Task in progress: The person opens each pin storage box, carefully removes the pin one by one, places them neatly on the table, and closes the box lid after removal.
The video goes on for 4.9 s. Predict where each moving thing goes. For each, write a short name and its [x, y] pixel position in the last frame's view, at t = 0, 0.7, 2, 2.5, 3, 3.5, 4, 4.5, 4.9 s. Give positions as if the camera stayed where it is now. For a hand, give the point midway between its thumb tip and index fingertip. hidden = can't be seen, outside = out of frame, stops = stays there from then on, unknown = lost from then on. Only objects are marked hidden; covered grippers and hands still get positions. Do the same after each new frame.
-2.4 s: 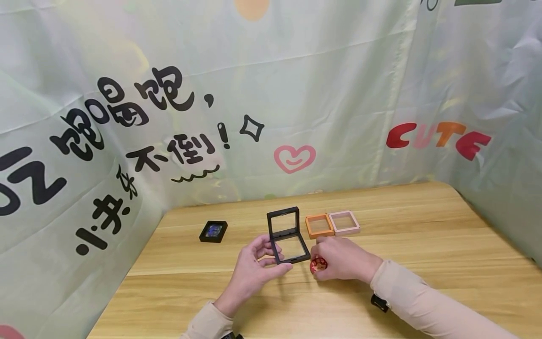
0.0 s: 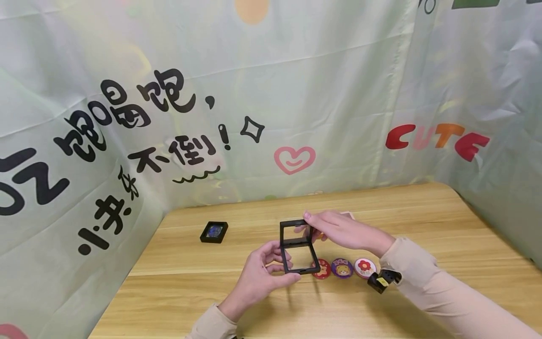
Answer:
black hinged pin box: [298, 249] [297, 254] [296, 250] [292, 237] [293, 229] stops
left hand: [300, 261] [297, 259] [295, 253] [288, 239] [288, 240] [291, 241] [292, 240] [286, 237] [279, 231]
right hand: [305, 227] [304, 240] [300, 251] [298, 240] [298, 230] [300, 230] [300, 231] stops

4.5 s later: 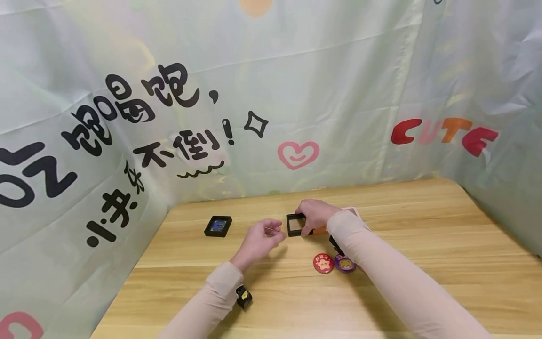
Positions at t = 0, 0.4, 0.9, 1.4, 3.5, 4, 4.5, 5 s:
black hinged pin box: [218, 226] [218, 226] [218, 226] [230, 219] [216, 223] stops
left hand: [289, 232] [282, 226] [269, 221] [239, 215] [216, 237] [217, 237] stops
right hand: [304, 226] [305, 230] [307, 230] [285, 215] [226, 238] [225, 237] [227, 238] [231, 236]

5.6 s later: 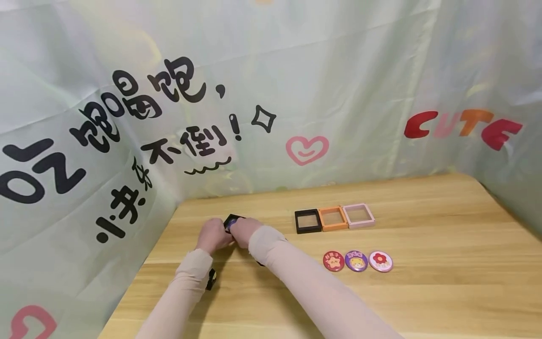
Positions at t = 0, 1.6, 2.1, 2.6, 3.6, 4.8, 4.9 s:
black hinged pin box: [233, 223] [258, 235] [266, 241] [276, 254] [297, 252] [312, 258] [313, 259]
blue round pin badge: [232, 223] [257, 235] [267, 242] [278, 254] [297, 252] [313, 258] [314, 259]
left hand: [231, 237] [255, 252] [262, 258] [279, 268] [295, 258] [313, 263] [314, 263]

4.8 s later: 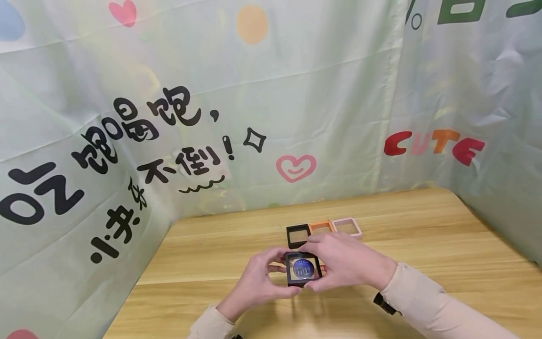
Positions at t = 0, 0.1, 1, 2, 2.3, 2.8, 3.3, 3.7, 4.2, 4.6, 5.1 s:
right hand: [308, 271] [309, 272] [321, 281] [318, 280] [318, 279] [316, 275] [310, 269] [306, 261] [313, 249] [309, 243] [308, 247]

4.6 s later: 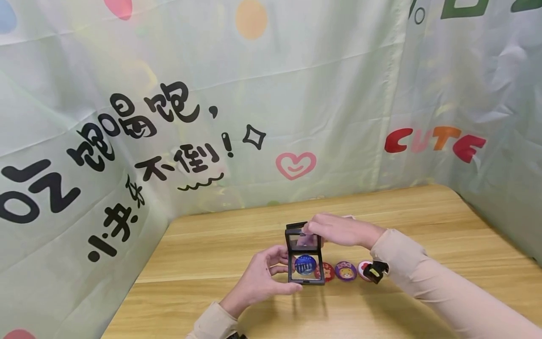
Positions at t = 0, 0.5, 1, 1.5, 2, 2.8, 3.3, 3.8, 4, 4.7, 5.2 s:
black hinged pin box: [305, 257] [304, 259] [304, 260] [298, 253] [289, 244] [283, 240] stops
blue round pin badge: [306, 265] [305, 266] [305, 268] [299, 262] [290, 253] [285, 248] stops
left hand: [305, 272] [303, 274] [304, 275] [298, 271] [290, 262] [286, 256] stops
right hand: [310, 241] [309, 244] [306, 241] [305, 232] [313, 233] [289, 248] [287, 252] stops

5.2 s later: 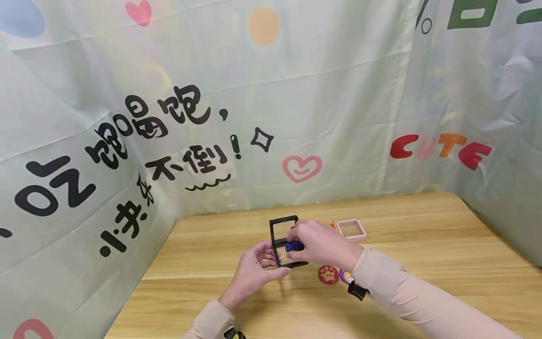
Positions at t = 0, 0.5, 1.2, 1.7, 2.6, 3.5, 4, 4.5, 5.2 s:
black hinged pin box: [286, 242] [284, 243] [277, 245] [272, 242] [272, 243] [275, 243] [276, 244] [281, 246] [290, 256]
blue round pin badge: [295, 247] [298, 246] [303, 247] [306, 253] [306, 267] [307, 269] stops
left hand: [290, 260] [286, 260] [279, 261] [274, 260] [273, 260] [276, 261] [277, 262] [281, 264] [290, 270]
right hand: [294, 253] [297, 251] [302, 252] [306, 258] [309, 274] [310, 277] [310, 264] [308, 238] [301, 237]

